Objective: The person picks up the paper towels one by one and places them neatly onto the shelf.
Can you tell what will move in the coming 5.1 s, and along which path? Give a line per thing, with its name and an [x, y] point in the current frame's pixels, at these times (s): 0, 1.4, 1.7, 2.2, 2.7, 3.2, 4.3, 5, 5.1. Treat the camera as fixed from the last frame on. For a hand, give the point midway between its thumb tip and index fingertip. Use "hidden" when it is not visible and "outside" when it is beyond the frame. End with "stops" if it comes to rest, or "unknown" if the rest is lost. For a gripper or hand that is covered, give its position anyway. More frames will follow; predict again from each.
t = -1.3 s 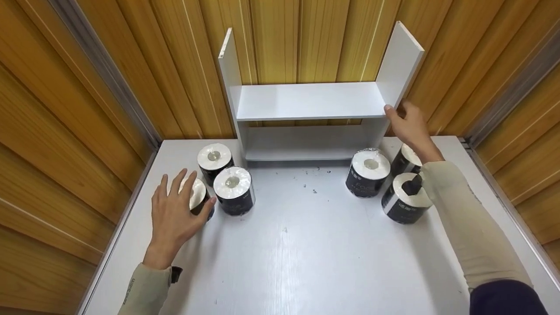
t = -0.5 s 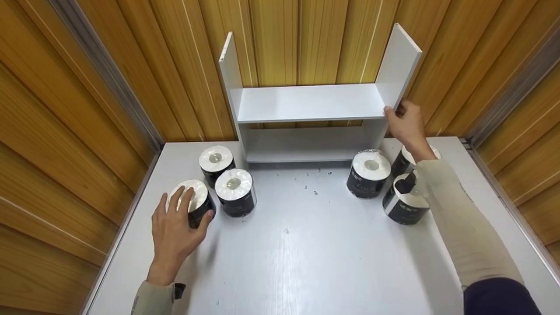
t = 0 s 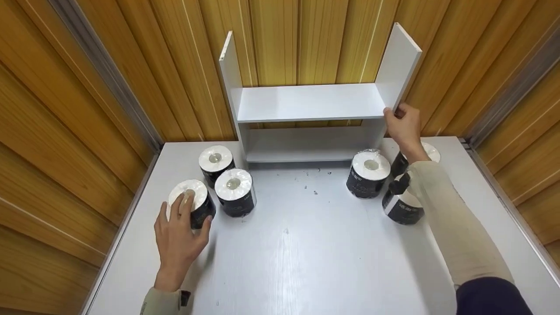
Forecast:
paper roll in black wrapper: [193, 202] [192, 200] [193, 200] [192, 200] [190, 200] [188, 197] [188, 185] [192, 176] [193, 175]
left hand: [205, 208] [204, 202] [203, 202] [203, 204] [200, 202] [198, 198] [199, 188] [202, 180] [203, 178]

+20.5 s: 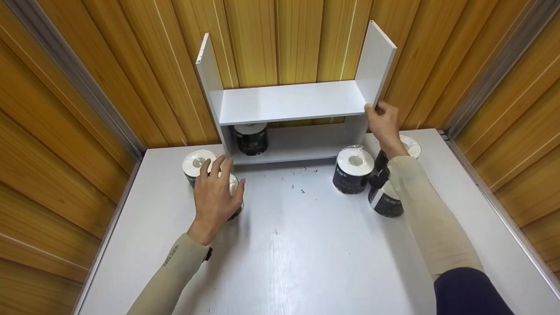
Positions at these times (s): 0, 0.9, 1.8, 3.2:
left hand: [242, 172] [233, 190] [232, 196] [232, 197]

